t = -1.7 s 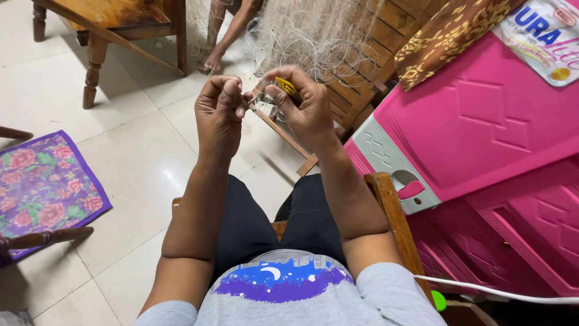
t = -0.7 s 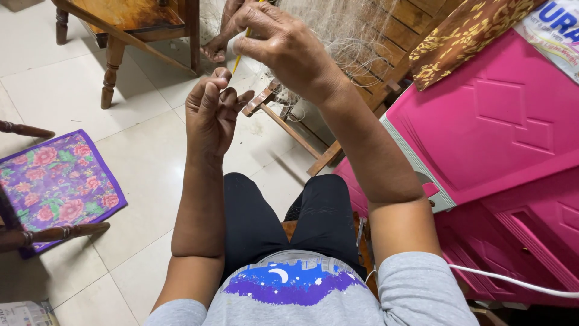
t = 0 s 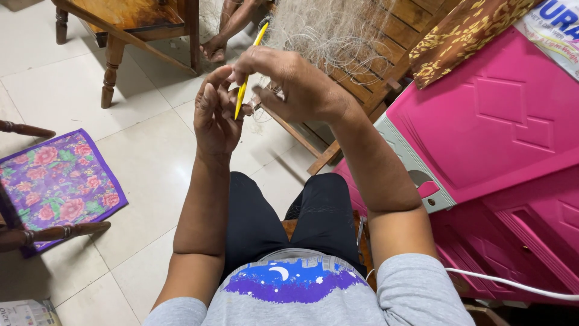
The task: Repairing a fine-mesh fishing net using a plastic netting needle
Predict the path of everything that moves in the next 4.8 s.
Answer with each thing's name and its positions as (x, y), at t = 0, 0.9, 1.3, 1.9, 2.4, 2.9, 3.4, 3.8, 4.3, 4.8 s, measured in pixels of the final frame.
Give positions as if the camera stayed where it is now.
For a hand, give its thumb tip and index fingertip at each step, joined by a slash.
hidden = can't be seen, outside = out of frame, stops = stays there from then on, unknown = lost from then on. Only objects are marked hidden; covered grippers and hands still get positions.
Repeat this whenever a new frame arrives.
yellow plastic netting needle: (246, 72) (279, 62) (336, 109) (351, 106) (351, 114) (299, 114) (325, 102) (332, 119) (326, 112) (333, 114)
translucent fine-mesh fishing net: (326, 34) (367, 65) (322, 94) (384, 80) (357, 64) (352, 66) (356, 65) (358, 67) (363, 64) (364, 64)
left hand: (209, 87)/(229, 69) (226, 107)/(227, 109) (234, 115)/(226, 120) (272, 120)/(245, 131) (249, 104)/(224, 116) (248, 103)/(222, 117) (253, 105)/(232, 116) (260, 112)/(236, 124) (272, 114)/(252, 124) (279, 113)/(253, 123)
right hand: (254, 87)/(237, 78) (268, 72)/(277, 64) (327, 107)/(331, 102) (338, 109)/(356, 104) (339, 112)/(339, 107) (298, 120)/(289, 116) (323, 110)/(316, 111) (311, 115)/(302, 108) (306, 108)/(300, 105) (313, 120)/(316, 113)

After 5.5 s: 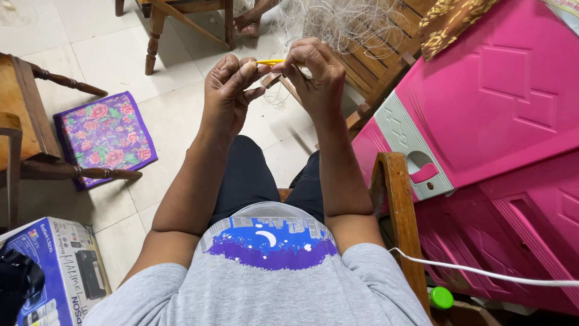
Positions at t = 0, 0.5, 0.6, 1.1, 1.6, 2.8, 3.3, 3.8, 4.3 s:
yellow plastic netting needle: (276, 62) (275, 61) (275, 62) (276, 70) (208, 127) (311, 125) (251, 168) (249, 176) (268, 152)
translucent fine-mesh fishing net: (342, 23) (341, 22) (340, 21) (345, 26) (341, 31) (338, 31) (339, 33) (337, 32) (327, 33)
left hand: (251, 66)/(231, 75) (257, 68)/(234, 77) (255, 68)/(233, 75) (256, 71)/(236, 84) (247, 69)/(226, 86) (237, 73)/(232, 84) (240, 79)/(228, 86) (238, 94)/(218, 102) (221, 85)/(205, 99)
right hand: (271, 64)/(286, 62) (271, 59)/(287, 63) (271, 60)/(285, 63) (255, 63)/(253, 58) (185, 166)/(173, 158) (309, 123)/(311, 122) (249, 166)/(250, 165) (247, 173)/(245, 172) (260, 153)/(259, 150)

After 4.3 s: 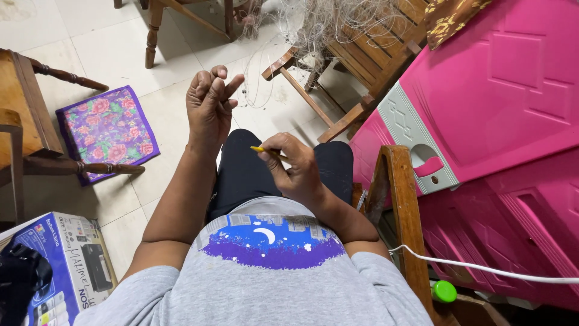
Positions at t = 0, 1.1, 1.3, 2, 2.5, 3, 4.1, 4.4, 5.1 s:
yellow plastic netting needle: (269, 152) (255, 102) (249, 76) (257, 78) (266, 81) (228, 84) (264, 48) (272, 68) (290, 71)
translucent fine-mesh fishing net: (330, 24) (328, 16) (330, 16) (332, 15) (332, 16) (335, 16) (343, 11) stops
left hand: (220, 81)/(203, 96) (229, 79)/(213, 101) (229, 80)/(214, 102) (231, 83)/(213, 98) (236, 84)/(216, 96) (239, 80)/(228, 99) (246, 66)/(225, 88) stops
right hand: (260, 152)/(260, 150) (261, 105)/(256, 104) (255, 76)/(250, 73) (257, 74)/(255, 72) (252, 79)/(259, 75) (236, 74)/(229, 72) (272, 50)/(267, 41) (276, 62)/(271, 61) (275, 64)/(280, 62)

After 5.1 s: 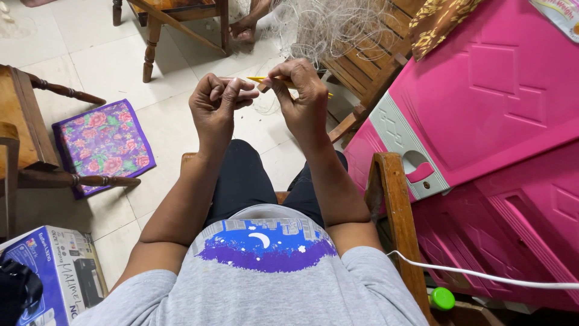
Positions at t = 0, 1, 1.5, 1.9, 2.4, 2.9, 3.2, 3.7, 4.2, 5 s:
yellow plastic netting needle: (280, 82) (223, 130) (218, 153) (291, 137) (374, 68) (376, 68) (382, 71) (342, 77) (273, 118) (278, 126)
translucent fine-mesh fishing net: (327, 27) (328, 35) (328, 35) (313, 29) (284, 33) (291, 42) (296, 40) (300, 43) (310, 51) (308, 46)
left hand: (235, 80)/(220, 100) (244, 84)/(227, 103) (251, 84)/(226, 99) (284, 92)/(262, 102) (310, 121)/(298, 119) (317, 132)/(319, 129) (317, 133)/(321, 129) (318, 127)/(307, 120) (317, 115)/(312, 117) (304, 100)/(306, 108)
right hand: (267, 77)/(271, 75) (207, 160)/(207, 158) (198, 188)/(193, 185) (269, 150)/(267, 156) (348, 61)/(343, 62) (368, 68)/(354, 73) (375, 69)/(358, 77) (325, 77)/(319, 72) (251, 127)/(253, 128) (274, 121)/(263, 113)

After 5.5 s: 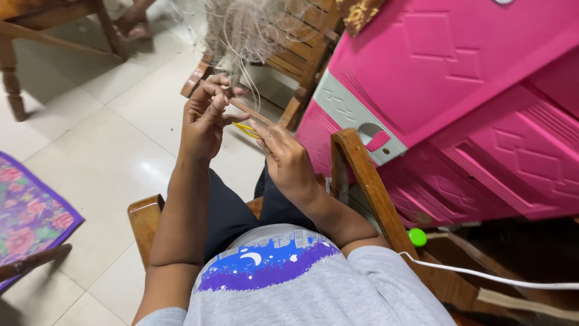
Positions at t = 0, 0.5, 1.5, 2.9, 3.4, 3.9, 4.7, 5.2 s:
yellow plastic netting needle: (252, 132) (216, 131) (219, 103) (231, 111) (240, 112) (341, 144) (220, 240) (262, 210)
translucent fine-mesh fishing net: (253, 32) (244, 11) (267, 24) (292, 18) (289, 16) (291, 21) (281, 32) (270, 32)
left hand: (221, 97)/(223, 104) (160, 98)/(168, 106) (149, 105)/(151, 111) (180, 109)/(182, 110) (192, 112)/(194, 112) (198, 104)/(198, 113) (178, 108)/(182, 114) (170, 107)/(172, 109)
right hand: (258, 138)/(249, 121) (226, 139)/(212, 121) (232, 110)/(217, 95) (237, 107)/(230, 106) (240, 112)/(236, 100) (316, 144)/(327, 136) (212, 228)/(190, 209) (241, 211)/(216, 175)

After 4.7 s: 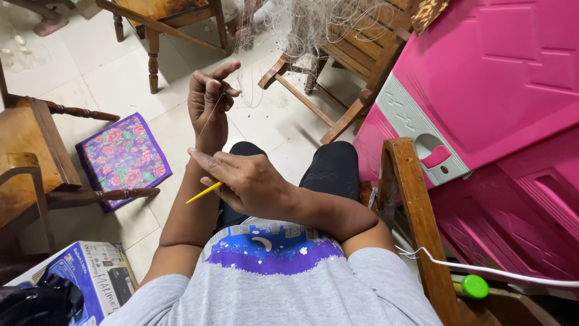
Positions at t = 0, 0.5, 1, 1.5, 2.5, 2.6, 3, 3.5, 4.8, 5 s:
yellow plastic netting needle: (207, 190) (226, 165) (183, 202) (189, 211) (207, 215) (214, 216) (217, 219) (254, 210) (246, 77) (250, 77)
translucent fine-mesh fishing net: (312, 23) (307, 24) (315, 22) (310, 22) (311, 22) (311, 19) (318, 15) (322, 15) (319, 5) (319, 5)
left hand: (212, 82)/(216, 88) (210, 81)/(213, 84) (206, 82)/(211, 85) (202, 84)/(210, 88) (232, 88)/(209, 74) (231, 83)/(209, 73) (240, 83)/(235, 73) (239, 92)/(240, 78) (203, 61)/(206, 57) (207, 62)/(210, 57)
right hand: (204, 179)/(188, 158) (209, 161)/(189, 124) (181, 182)/(160, 151) (182, 192)/(158, 163) (192, 196)/(175, 184) (194, 195)/(178, 184) (197, 194)/(180, 188) (226, 193)/(202, 184) (245, 72)/(236, 55) (244, 73)/(244, 53)

